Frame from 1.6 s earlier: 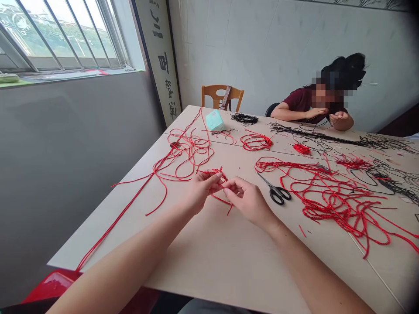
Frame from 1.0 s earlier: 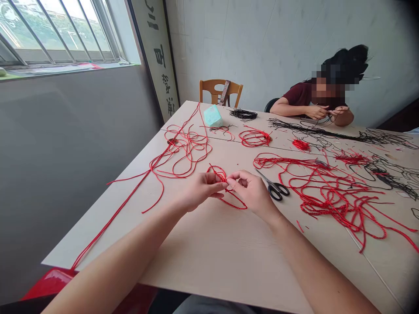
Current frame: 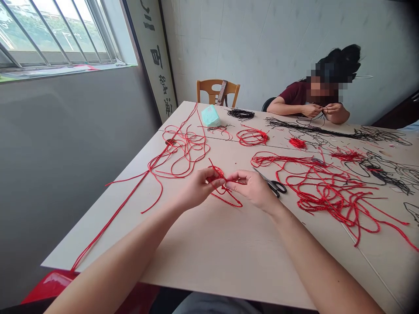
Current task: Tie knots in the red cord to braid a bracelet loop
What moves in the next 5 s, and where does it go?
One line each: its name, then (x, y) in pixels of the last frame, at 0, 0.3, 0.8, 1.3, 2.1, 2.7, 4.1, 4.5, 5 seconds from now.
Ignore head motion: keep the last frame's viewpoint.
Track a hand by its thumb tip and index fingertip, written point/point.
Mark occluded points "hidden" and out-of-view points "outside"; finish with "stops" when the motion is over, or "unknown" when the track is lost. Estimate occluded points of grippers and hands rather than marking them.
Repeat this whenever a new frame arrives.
left hand: (225, 180)/(222, 186) (224, 180)/(223, 185) (223, 177)/(222, 181) (226, 178)/(227, 177) (223, 176)/(221, 181) (221, 176)/(218, 178) (225, 177)/(219, 179) (225, 177)/(219, 176) (226, 181)/(224, 180)
right hand: (226, 185)/(224, 181) (232, 182)/(230, 183) (229, 178)/(230, 176) (227, 178)/(225, 177) (230, 176)/(224, 175) (232, 178)/(227, 178) (230, 178)/(226, 177) stops

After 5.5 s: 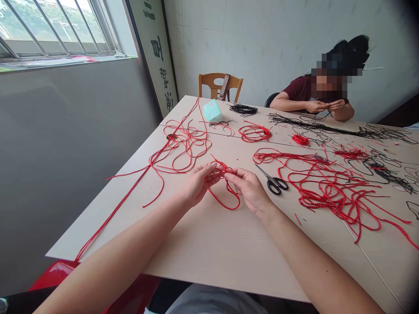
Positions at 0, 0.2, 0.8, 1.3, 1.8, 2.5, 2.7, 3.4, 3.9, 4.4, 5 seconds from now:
left hand: (217, 163)/(222, 168) (212, 160)/(213, 164) (212, 159)/(214, 167) (218, 163)/(218, 170) (229, 179)/(222, 187) (231, 179)/(232, 182) (228, 175)/(227, 181) (231, 179)/(227, 186) (227, 171)/(227, 179) (224, 170)/(228, 172) (225, 168)/(224, 176)
right hand: (226, 173)/(224, 173) (233, 169)/(231, 171) (233, 170)/(230, 170) (232, 172)/(230, 171) (236, 170)/(235, 172) (235, 170)/(235, 173) (231, 173)/(231, 176) (232, 176)/(231, 178) (229, 174)/(227, 175) (238, 168)/(237, 167) (227, 173)/(224, 175)

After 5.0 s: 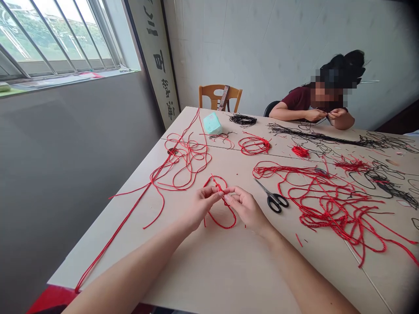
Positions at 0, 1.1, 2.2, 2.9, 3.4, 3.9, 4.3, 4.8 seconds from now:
right hand: (226, 196)/(223, 196) (235, 191)/(230, 195) (241, 184)/(236, 192) (231, 197)/(228, 197) (231, 201)/(229, 201) (227, 195)/(227, 193) (230, 192)/(229, 191) (230, 193)/(230, 191)

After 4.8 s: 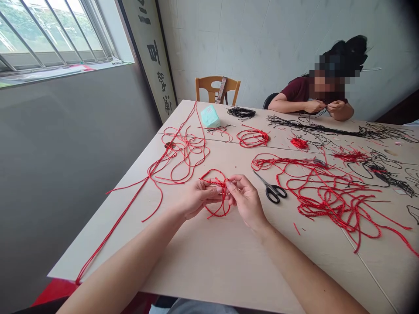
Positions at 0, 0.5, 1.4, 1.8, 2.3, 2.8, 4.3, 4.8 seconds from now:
left hand: (223, 190)/(229, 189) (223, 189)/(225, 189) (224, 189)/(222, 191) (220, 185)/(218, 191) (214, 180)/(213, 185) (215, 182)/(214, 184) (227, 194)/(227, 198) (230, 197)/(234, 194)
right hand: (228, 184)/(228, 182) (226, 185)/(226, 185) (233, 181)/(235, 178) (232, 181)/(232, 181) (227, 186)/(228, 186) (227, 188)/(226, 187) (236, 177)/(231, 180) (249, 169)/(248, 174)

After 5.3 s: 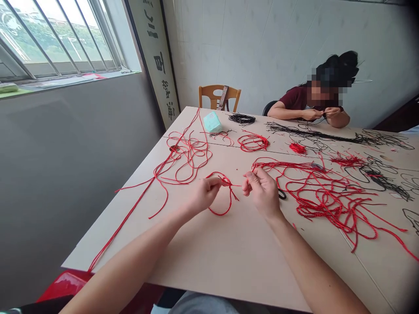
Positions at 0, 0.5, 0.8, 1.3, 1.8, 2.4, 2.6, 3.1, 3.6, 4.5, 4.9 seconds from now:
red braided bracelet cord: (228, 187) (229, 189) (228, 190) (227, 190) (226, 188) (226, 188) (229, 188) (224, 187) (219, 179) (222, 189) (223, 190)
left hand: (226, 189)/(232, 191) (233, 197)/(227, 201) (229, 188)/(230, 192) (229, 187)/(226, 195) (227, 188)/(226, 194) (228, 185)/(225, 189) (231, 186)/(229, 189) (223, 182)/(221, 189) (219, 180)/(222, 182) (223, 187)/(222, 195) (228, 193)/(223, 196)
right hand: (251, 170)/(248, 176) (244, 173)/(242, 179) (245, 172)/(236, 175) (232, 182)/(233, 188) (233, 181)/(233, 187) (233, 181)/(233, 188) (234, 181)/(236, 187) (235, 179)/(234, 183) (213, 193)/(213, 197) (227, 190)/(226, 190) (229, 185)/(228, 187)

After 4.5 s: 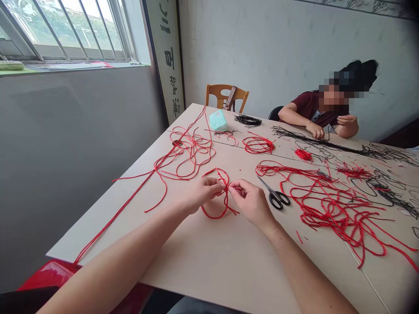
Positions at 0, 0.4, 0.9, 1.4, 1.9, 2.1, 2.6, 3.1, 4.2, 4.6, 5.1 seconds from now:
left hand: (227, 185)/(224, 193) (232, 191)/(226, 194) (230, 190)/(228, 191) (230, 189)/(229, 191) (230, 191)/(229, 195) (230, 190)/(231, 190) (231, 184)/(226, 190) (228, 184)/(227, 185) (220, 175)/(223, 182) (209, 168)/(207, 173) (216, 169)/(217, 178)
right hand: (230, 189)/(228, 188) (233, 184)/(231, 186) (232, 194)/(231, 193) (238, 187)/(233, 193) (236, 190)/(233, 191) (236, 190)/(233, 190) (232, 189)/(230, 184) (237, 182)/(232, 184) (230, 186)/(227, 186) (241, 181)/(239, 186) (231, 188)/(225, 181)

